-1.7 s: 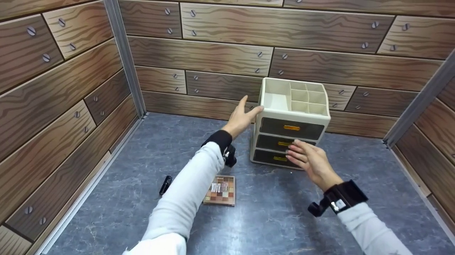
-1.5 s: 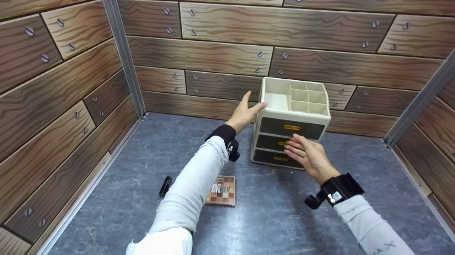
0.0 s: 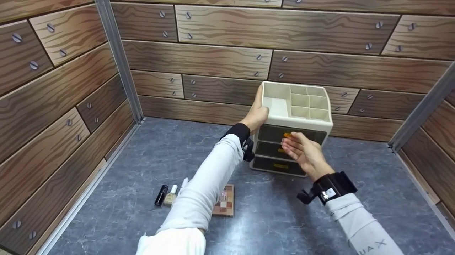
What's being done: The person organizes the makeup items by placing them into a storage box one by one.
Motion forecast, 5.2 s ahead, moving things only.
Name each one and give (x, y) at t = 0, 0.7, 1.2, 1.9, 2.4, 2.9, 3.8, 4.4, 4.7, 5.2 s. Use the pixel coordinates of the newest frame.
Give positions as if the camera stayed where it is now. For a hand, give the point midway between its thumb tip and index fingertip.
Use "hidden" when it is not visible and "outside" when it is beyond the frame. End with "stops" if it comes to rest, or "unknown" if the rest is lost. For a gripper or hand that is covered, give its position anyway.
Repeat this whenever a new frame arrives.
translucent gray drawer with gold handle: (292, 135) (292, 139) (292, 144) (295, 147) (296, 149) (296, 152) stops
left hand: (269, 101) (268, 104) (270, 104) (269, 103) (269, 104) (271, 106) (260, 119) (223, 149) (201, 156) (177, 172)
right hand: (294, 138) (294, 145) (295, 150) (298, 161) (297, 163) (300, 170) stops

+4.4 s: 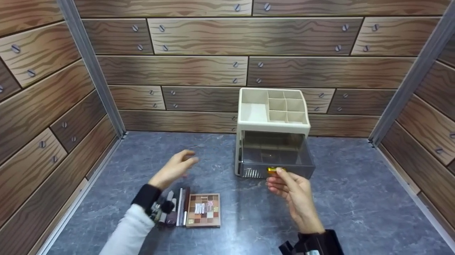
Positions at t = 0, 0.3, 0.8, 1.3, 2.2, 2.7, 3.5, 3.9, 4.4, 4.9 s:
black lipstick tube: (143, 212) (143, 212) (143, 212) (145, 212) (148, 194) (156, 181) (195, 158) (219, 150) (242, 147) (264, 148)
left hand: (206, 158) (184, 167) (160, 185) (158, 204) (158, 186) (164, 174) (204, 149) (226, 144) (249, 141) (272, 144)

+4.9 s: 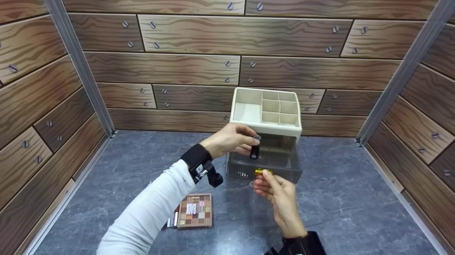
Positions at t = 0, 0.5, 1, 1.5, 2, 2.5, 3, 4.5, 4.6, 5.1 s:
black lipstick tube: (255, 147) (268, 151) (271, 158) (286, 163) stops
left hand: (264, 144) (276, 149) (278, 157) (277, 159) (267, 133) (251, 125) (250, 129) (221, 132) (215, 137) (187, 164)

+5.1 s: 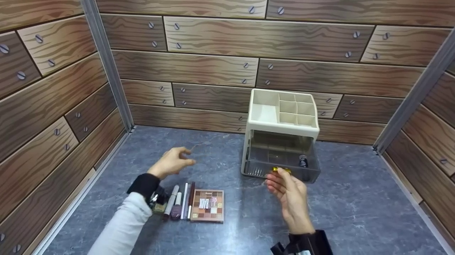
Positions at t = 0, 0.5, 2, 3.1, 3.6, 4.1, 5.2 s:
beige nail polish bottle with white cap: (159, 208) (159, 208) (160, 206) (160, 204) (166, 199) (173, 189) (213, 169)
left hand: (202, 160) (186, 182) (176, 199) (171, 197) (177, 192) (185, 183) (223, 164)

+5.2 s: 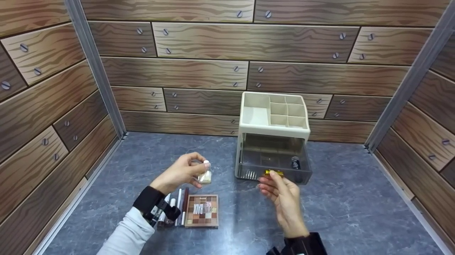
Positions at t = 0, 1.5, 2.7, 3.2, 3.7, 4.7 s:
beige nail polish bottle with white cap: (205, 174) (250, 150) (274, 157) (277, 163) (282, 166) (282, 167)
left hand: (216, 168) (257, 143) (280, 153) (283, 160) (286, 162) (253, 146)

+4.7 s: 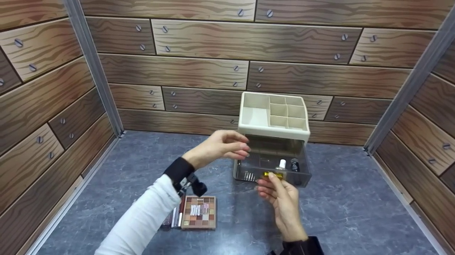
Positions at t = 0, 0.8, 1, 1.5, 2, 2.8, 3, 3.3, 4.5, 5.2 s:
thick white makeup pen with dark end: hidden (160, 208) (160, 208) (160, 208) (160, 208) (161, 209) (159, 208) (156, 206) (173, 176) (202, 174)
left hand: (252, 148) (207, 161) (197, 165) (178, 180) (170, 195) (172, 205) (170, 203) (167, 200) (181, 173) (209, 170)

